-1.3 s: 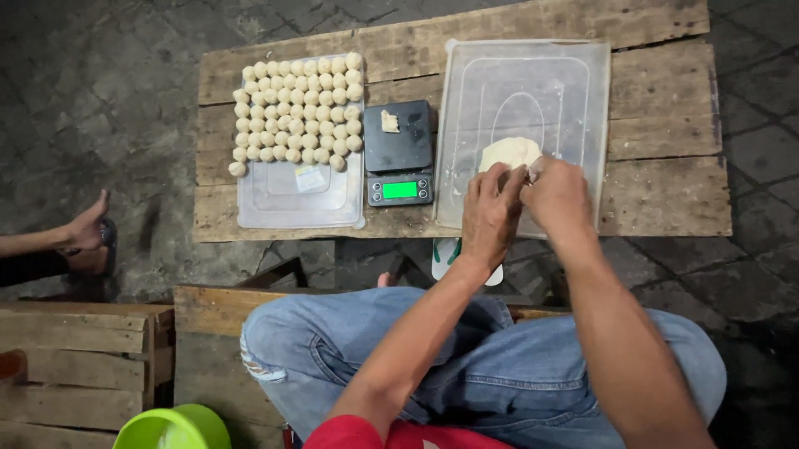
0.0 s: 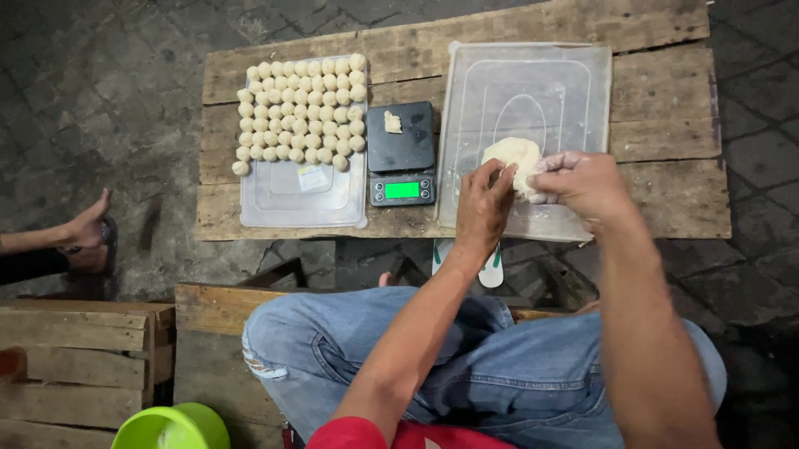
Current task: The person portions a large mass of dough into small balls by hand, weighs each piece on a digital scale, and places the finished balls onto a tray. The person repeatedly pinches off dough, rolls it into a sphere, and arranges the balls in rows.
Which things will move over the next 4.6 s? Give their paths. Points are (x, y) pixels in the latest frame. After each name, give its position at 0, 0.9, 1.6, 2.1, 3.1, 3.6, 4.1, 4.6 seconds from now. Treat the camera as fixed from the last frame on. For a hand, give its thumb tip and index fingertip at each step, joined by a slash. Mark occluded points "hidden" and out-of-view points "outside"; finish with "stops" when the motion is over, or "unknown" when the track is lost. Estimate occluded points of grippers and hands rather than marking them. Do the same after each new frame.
small dough piece: (532, 185) (496, 169) (393, 120) stops
small dough piece: hidden hidden hidden hidden hidden hidden (536, 187) (464, 197)
left hand: (514, 189)/(514, 167) (483, 164)/(477, 156) (394, 128)/(388, 126) (404, 198)/(402, 206) (455, 268)/(467, 251) (461, 269)/(472, 254) (462, 268)/(472, 256) (458, 223)/(438, 199)
right hand: (530, 177)/(541, 169) (516, 161)/(512, 156) (542, 142)/(538, 140) (549, 153)/(558, 152) (523, 165)/(540, 160) (520, 210)/(535, 183) (533, 193)/(549, 187) (502, 199)/(488, 185)

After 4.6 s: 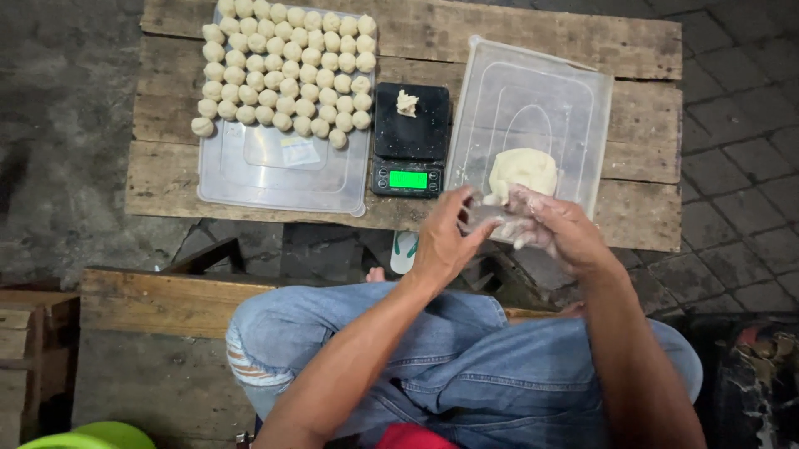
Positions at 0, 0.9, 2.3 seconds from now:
small dough piece: (496, 197) (416, 98) (401, 103)
left hand: (497, 224)/(475, 196) (411, 97)/(406, 89) (476, 267)/(469, 261)
right hand: (536, 204)/(516, 187) (535, 184)/(528, 181) (459, 110)/(464, 103)

